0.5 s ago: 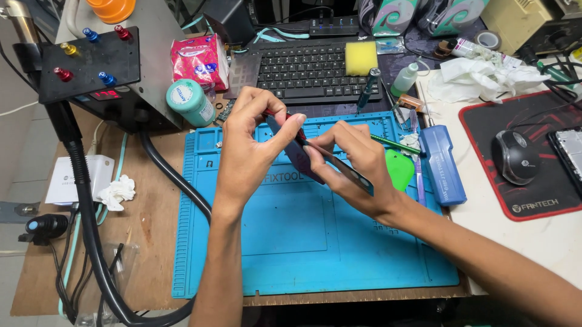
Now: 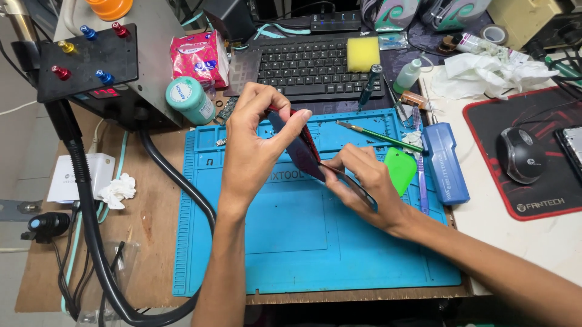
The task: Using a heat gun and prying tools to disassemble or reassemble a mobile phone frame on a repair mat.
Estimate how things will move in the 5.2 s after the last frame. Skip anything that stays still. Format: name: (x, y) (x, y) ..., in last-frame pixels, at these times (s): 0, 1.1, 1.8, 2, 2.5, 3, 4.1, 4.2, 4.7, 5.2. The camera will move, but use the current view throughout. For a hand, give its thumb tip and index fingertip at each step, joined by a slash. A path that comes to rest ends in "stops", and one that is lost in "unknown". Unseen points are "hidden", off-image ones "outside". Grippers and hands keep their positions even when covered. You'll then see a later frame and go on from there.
red mobile phone: (298, 146) (309, 145) (307, 146) (307, 145) (308, 146) (333, 147) (311, 134) (313, 139) (312, 147) (319, 147)
flat metal pry tool with black handle: (350, 184) (360, 183) (371, 168) (354, 157) (357, 184) (371, 182) (375, 156) (377, 154) (368, 154) (369, 168)
left hand: (308, 110)/(286, 123) (313, 107)/(303, 110) (312, 110)/(305, 113) (311, 110)/(307, 112) (311, 111)/(310, 110) (352, 119)/(349, 121) (320, 95)/(299, 88) (321, 96)/(299, 91) (317, 104)/(299, 85) (334, 108)/(320, 98)
right hand: (324, 169)/(326, 172) (329, 167)/(333, 173) (337, 149)/(338, 148) (322, 140)/(323, 140) (332, 169)/(335, 175) (343, 169)/(347, 176) (341, 152)/(340, 142) (340, 153)/(337, 143) (354, 143)/(348, 134) (357, 166)/(355, 171)

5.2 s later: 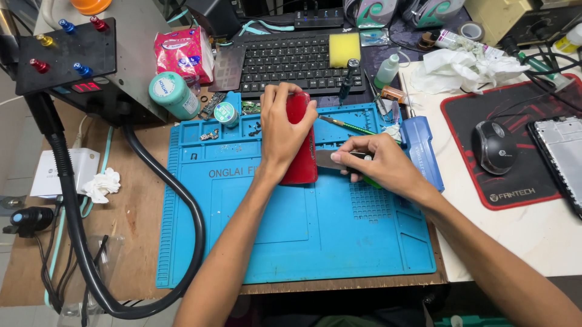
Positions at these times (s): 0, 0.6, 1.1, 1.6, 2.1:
flat metal pry tool with black handle: (346, 160) (333, 165) (354, 148) (338, 148) (336, 161)
left hand: (313, 101)/(300, 92) (290, 92)/(292, 87) (290, 93)/(294, 85) (298, 97)/(300, 86) (303, 97)/(295, 87)
right hand: (335, 158)/(334, 162) (324, 159)/(319, 166) (347, 142)/(345, 154) (330, 142)/(327, 150) (323, 158)/(323, 167)

